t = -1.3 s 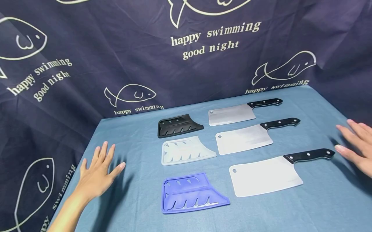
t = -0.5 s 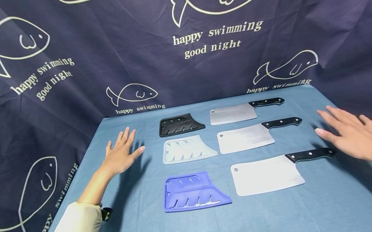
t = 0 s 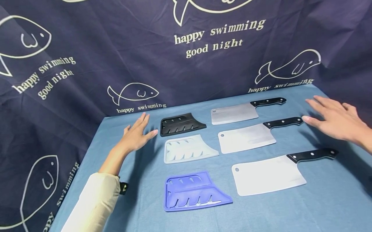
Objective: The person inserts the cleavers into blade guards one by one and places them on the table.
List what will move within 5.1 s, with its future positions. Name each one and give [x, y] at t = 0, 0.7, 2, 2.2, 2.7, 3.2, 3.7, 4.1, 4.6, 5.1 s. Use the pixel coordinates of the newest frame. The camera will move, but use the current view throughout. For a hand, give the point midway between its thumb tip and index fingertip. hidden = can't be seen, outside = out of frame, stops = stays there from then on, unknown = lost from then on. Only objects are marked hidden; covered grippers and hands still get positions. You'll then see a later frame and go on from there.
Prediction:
black blade guard: [180, 125] [180, 125] [182, 123] [182, 123] [182, 123] [182, 122] [182, 117] [177, 111] [178, 109] [179, 107]
black-handled cleaver: [244, 111] [244, 111] [244, 111] [244, 111] [242, 110] [243, 111] [249, 102] [260, 94] [259, 95] [256, 97]
left hand: [156, 122] [169, 116] [185, 121] [186, 122] [187, 123] [186, 122] [185, 118] [181, 111] [182, 109] [184, 107]
right hand: [310, 106] [285, 99] [273, 102] [271, 102] [269, 104] [270, 104] [281, 93] [300, 85] [299, 82] [295, 84]

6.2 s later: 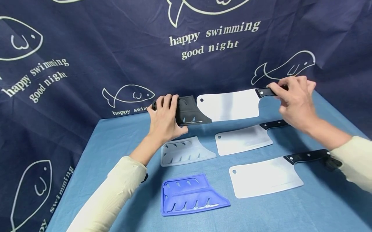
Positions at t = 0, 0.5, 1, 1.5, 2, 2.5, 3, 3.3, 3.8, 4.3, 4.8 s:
black blade guard: [180, 111] [179, 113] [181, 114] [189, 114] [188, 116] [189, 117] [203, 119] [203, 118] [204, 113] [202, 113] [202, 119]
black-handled cleaver: [242, 104] [238, 105] [239, 107] [229, 110] [227, 112] [228, 112] [217, 115] [217, 114] [217, 109] [214, 110] [214, 116]
left hand: [184, 111] [184, 112] [185, 114] [194, 114] [193, 117] [194, 118] [207, 119] [207, 118] [209, 113] [207, 113] [207, 119]
right hand: [278, 89] [274, 91] [275, 92] [267, 101] [263, 101] [263, 101] [251, 105] [249, 105] [244, 98] [239, 99] [234, 106]

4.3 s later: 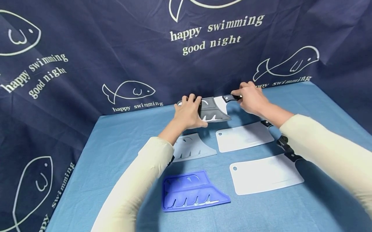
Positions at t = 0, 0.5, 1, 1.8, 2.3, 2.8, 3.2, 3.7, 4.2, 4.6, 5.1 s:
black blade guard: [203, 110] [203, 116] [204, 119] stops
black-handled cleaver: [216, 107] [215, 114] [214, 117] stops
black-handled cleaver: [254, 134] [254, 134] [254, 134] [254, 134] [254, 134] [254, 134] [254, 134] [254, 134] [255, 133] [256, 134] [257, 127]
left hand: [208, 110] [208, 116] [208, 119] [205, 117] [200, 119] [194, 133] [187, 146] stops
right hand: [241, 96] [235, 104] [235, 107] [235, 106] [245, 109] [264, 115] [279, 120] [280, 121] [278, 122] [278, 122] [286, 114]

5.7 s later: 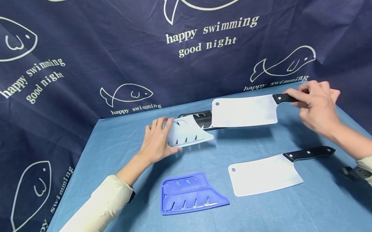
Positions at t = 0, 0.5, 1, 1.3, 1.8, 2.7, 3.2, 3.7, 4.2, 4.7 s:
pale blue blade guard: [182, 132] [182, 128] [182, 126] [182, 126] [181, 126] [187, 126] [195, 126] [204, 129] [206, 133] [205, 136]
black-handled cleaver: [260, 110] [263, 111] [261, 112] [261, 113] [261, 112] [249, 118] [227, 123] [219, 127] [221, 130] [220, 134]
left hand: [181, 134] [180, 130] [179, 129] [179, 129] [178, 128] [184, 126] [194, 127] [201, 130] [205, 133] [205, 137]
right hand: [296, 98] [304, 100] [302, 100] [299, 101] [302, 100] [290, 103] [265, 110] [251, 113] [255, 118] [250, 120]

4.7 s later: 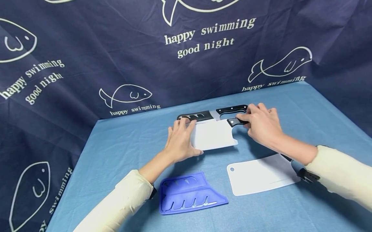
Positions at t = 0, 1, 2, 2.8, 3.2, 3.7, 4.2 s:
pale blue blade guard: [204, 136] [205, 142] [206, 148] stops
black-handled cleaver: [218, 133] [219, 140] [219, 145] stops
left hand: [203, 136] [204, 143] [206, 150] [201, 149] [197, 157] [194, 172] [195, 193]
right hand: [248, 120] [245, 127] [243, 136] [255, 134] [269, 141] [287, 149] [296, 157]

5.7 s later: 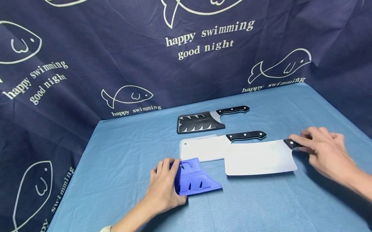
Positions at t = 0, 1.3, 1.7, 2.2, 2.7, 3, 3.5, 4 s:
purple-blue blade guard: [186, 179] [183, 159] [183, 159] [183, 159] [183, 160] stops
black-handled cleaver: [274, 157] [272, 147] [271, 147] [270, 147] [271, 149] [270, 149] [264, 151] [262, 151]
left hand: [187, 179] [183, 159] [183, 159] [182, 160] [183, 161] stops
right hand: [306, 144] [304, 135] [302, 135] [302, 134] [306, 137] [306, 137] [303, 140] [302, 139]

